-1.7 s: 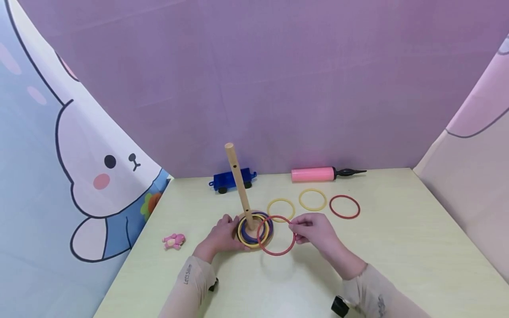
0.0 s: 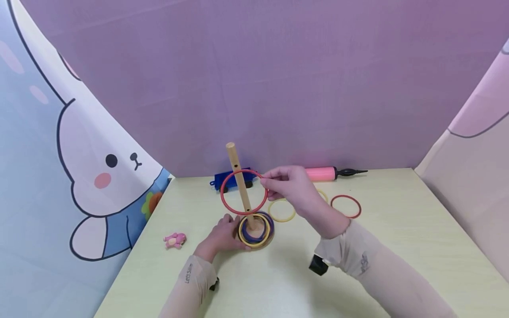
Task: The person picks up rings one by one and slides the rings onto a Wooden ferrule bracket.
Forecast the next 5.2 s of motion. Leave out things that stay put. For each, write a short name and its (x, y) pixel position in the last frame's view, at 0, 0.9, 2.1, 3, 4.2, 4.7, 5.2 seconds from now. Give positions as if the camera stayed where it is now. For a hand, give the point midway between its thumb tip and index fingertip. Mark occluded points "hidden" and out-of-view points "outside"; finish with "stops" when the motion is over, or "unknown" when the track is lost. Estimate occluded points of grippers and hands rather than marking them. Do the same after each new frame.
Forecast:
red plastic ring: (244, 192) (239, 159) (244, 175) (252, 199) (256, 225) (254, 229) (254, 229)
right hand: (259, 181) (256, 150) (258, 167) (265, 193) (268, 218) (294, 214) (333, 209)

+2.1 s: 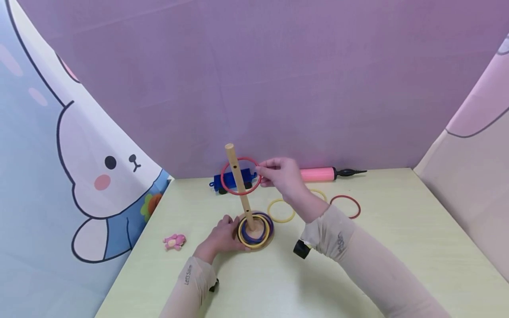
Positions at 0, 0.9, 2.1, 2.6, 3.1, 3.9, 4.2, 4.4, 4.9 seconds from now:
red plastic ring: (241, 176) (249, 200) (254, 226) (252, 230) stops
right hand: (255, 168) (262, 194) (266, 219) (292, 215) (332, 210) (355, 209) stops

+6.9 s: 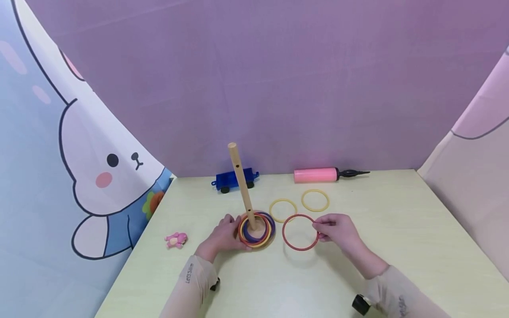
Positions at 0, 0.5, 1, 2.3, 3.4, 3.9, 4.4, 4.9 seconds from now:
red plastic ring: (301, 232) (288, 228) (270, 218) (240, 162) (248, 180) (252, 199) (254, 215) (256, 225)
right hand: (313, 225) (299, 219) (283, 208) (255, 152) (261, 172) (264, 193) (265, 209) (266, 217)

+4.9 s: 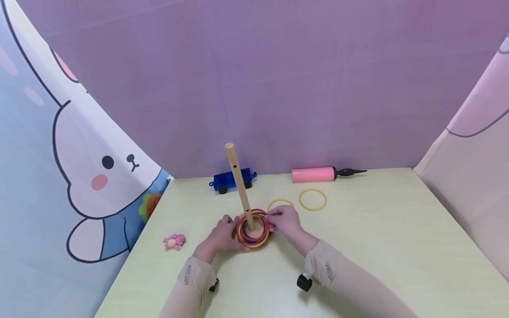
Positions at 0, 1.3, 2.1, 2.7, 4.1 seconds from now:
yellow plastic ring: (313, 200) (313, 200) (313, 199) (312, 204) (313, 230)
right hand: (264, 218) (311, 207) (322, 205) (325, 208) (326, 227)

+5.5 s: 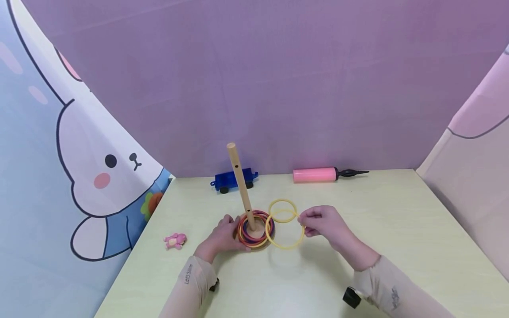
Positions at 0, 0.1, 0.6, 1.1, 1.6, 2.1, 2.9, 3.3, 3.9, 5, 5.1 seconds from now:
yellow plastic ring: (285, 230) (282, 227) (260, 207) (243, 188) (237, 165) (242, 163) (251, 193) (252, 207) (255, 223) stops
right hand: (298, 221) (295, 218) (275, 198) (260, 178) (254, 157) (257, 156) (263, 188) (264, 201) (267, 217) (291, 211) (292, 211)

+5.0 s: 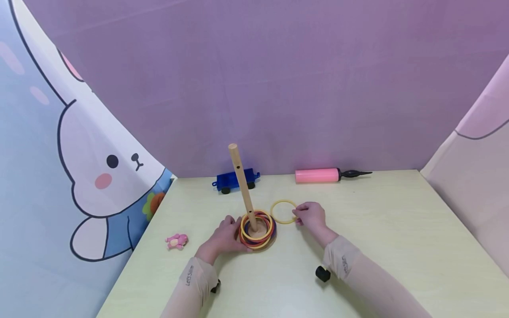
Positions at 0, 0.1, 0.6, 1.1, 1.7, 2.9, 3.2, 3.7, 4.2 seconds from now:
yellow plastic ring: (284, 211) (285, 211) (284, 211) (286, 215) (294, 222) (286, 231) (279, 228) (264, 219) (250, 202)
right hand: (293, 212) (294, 212) (294, 213) (299, 217) (307, 219) (299, 222) (292, 219) (279, 209) (267, 191)

